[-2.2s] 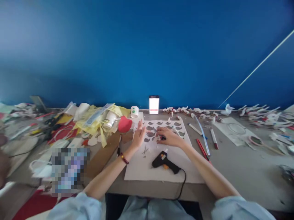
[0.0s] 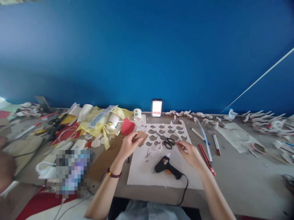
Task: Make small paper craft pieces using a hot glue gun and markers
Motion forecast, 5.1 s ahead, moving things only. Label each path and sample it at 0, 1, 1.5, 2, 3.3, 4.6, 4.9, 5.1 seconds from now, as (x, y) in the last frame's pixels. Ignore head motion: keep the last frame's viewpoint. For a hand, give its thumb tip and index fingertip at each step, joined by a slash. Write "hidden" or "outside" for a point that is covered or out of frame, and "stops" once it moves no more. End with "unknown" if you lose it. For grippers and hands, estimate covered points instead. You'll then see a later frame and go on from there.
black-handled scissors: (167, 141) (169, 142) (164, 146) (164, 147) (164, 148) stops
small brown cardboard piece: (142, 137) (146, 135) (148, 136) (149, 137) (150, 138) (151, 138) (153, 140) (154, 142)
left hand: (141, 138)/(141, 135) (148, 139)/(142, 132) (149, 141)/(145, 134) (150, 141)/(146, 135) (151, 142)/(148, 135) (151, 142)/(147, 135) (153, 144)/(149, 137) (155, 146)/(151, 139)
right hand: (179, 145)/(176, 144) (169, 142)/(169, 142) (163, 149)/(165, 149) (162, 151)/(165, 150) (161, 150)/(166, 152) stops

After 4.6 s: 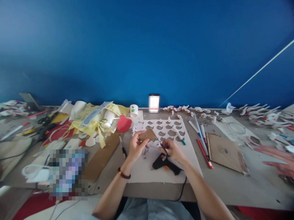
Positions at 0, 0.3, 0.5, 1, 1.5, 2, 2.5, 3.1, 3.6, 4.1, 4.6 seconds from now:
black-handled scissors: (162, 146) (163, 145) (163, 146) (162, 149) (161, 147) (164, 141) (167, 138) (167, 138) (169, 137) (165, 141) (165, 140)
small brown cardboard piece: (148, 135) (150, 137) (151, 139) (150, 143) (149, 144) (149, 144) (149, 145) (148, 144) (138, 128) stops
left hand: (148, 139)/(144, 132) (150, 141)/(146, 134) (152, 143)/(148, 136) (147, 139)/(151, 132) (147, 138)/(154, 135) (147, 138)/(155, 134) (147, 139)/(156, 136) (145, 138)/(149, 138) (142, 134)/(133, 124) (154, 145)/(154, 140) (151, 140)/(150, 140)
right hand: (159, 148)/(166, 148) (159, 148)/(165, 149) (159, 147)/(166, 149) (157, 151)/(165, 150) (156, 150)/(164, 150) (159, 145)/(163, 144) (161, 141)/(165, 139) (161, 142)/(165, 141) (162, 141)/(166, 140) (157, 145)/(164, 143) (161, 142)/(168, 144)

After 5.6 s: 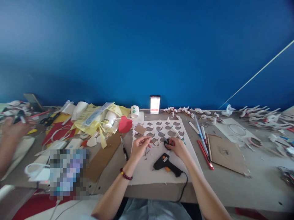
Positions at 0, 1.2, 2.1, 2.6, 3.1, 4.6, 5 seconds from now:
tiny brown cardboard strip: (150, 139) (155, 145) (155, 145) stops
left hand: (150, 139)/(151, 138) (155, 144)/(155, 140) (156, 144)/(154, 137) (156, 145)/(154, 139) (156, 146)/(156, 141) (154, 144)/(153, 145) (154, 144)/(154, 143)
right hand: (168, 145)/(170, 146) (159, 148)/(155, 148) (158, 146)/(157, 147) (158, 146)/(158, 144) stops

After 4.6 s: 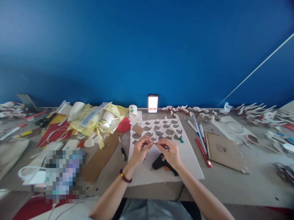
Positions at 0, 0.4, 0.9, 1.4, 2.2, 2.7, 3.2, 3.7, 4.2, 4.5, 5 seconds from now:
left hand: (152, 144)/(151, 144) (152, 144)/(152, 143) (153, 145)/(155, 145) (154, 146)/(155, 146) (152, 144)/(153, 143) (153, 145)/(152, 140) (153, 145)/(154, 144) (152, 145)/(153, 145) (153, 146)/(153, 147) (154, 146)/(154, 148) (155, 146)/(156, 148)

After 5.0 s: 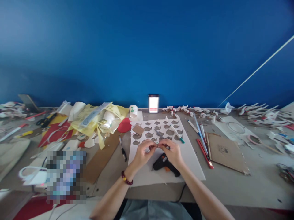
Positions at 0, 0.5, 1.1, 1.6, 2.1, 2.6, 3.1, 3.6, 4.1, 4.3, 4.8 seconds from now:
black hot glue gun: (164, 163) (164, 163) (164, 163) (164, 163) (164, 163) (164, 163) (178, 157) (175, 142) (170, 148) stops
tiny brown cardboard strip: (157, 146) (156, 144) (157, 144) (156, 145) (154, 143) (153, 141) (150, 139) (150, 138) (152, 140) stops
left hand: (155, 147)/(157, 148) (153, 146)/(156, 145) (154, 146)/(155, 146) (154, 146)/(156, 147) (152, 144)/(154, 144) (150, 143)/(152, 143) (148, 141)/(149, 141) (147, 140)/(147, 141) (149, 142)/(150, 142) stops
right hand: (160, 145)/(158, 146) (159, 145)/(157, 145) (159, 145)/(158, 145) (159, 146)/(158, 146) (168, 155)/(170, 154) (169, 170)/(168, 165) (178, 164)/(175, 157) (170, 146)/(168, 145) (165, 149)/(165, 155) (164, 150)/(165, 157) (164, 151)/(165, 160)

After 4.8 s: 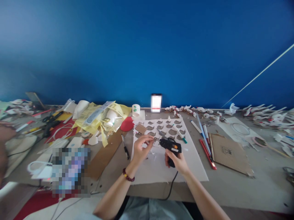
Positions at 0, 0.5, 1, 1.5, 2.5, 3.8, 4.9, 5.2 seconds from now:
black hot glue gun: (171, 147) (171, 147) (172, 147) (172, 147) (171, 147) (171, 148) (176, 158) (176, 161)
tiny brown cardboard strip: (156, 139) (156, 139) (156, 139) (156, 139) (156, 139) (155, 138) (149, 137) (149, 137)
left hand: (152, 141)/(153, 141) (153, 141)/(153, 141) (153, 141)/(154, 141) (153, 141)/(154, 141) (153, 141)/(154, 141) (152, 140)/(152, 141) (149, 138)/(150, 136) (149, 138)/(148, 138)
right hand: (166, 150)/(168, 159) (166, 150)/(168, 159) (166, 150)/(168, 160) (166, 150)/(168, 161) (166, 150)/(169, 162) (166, 150)/(169, 161) (171, 160)/(174, 167) (172, 165)/(177, 170)

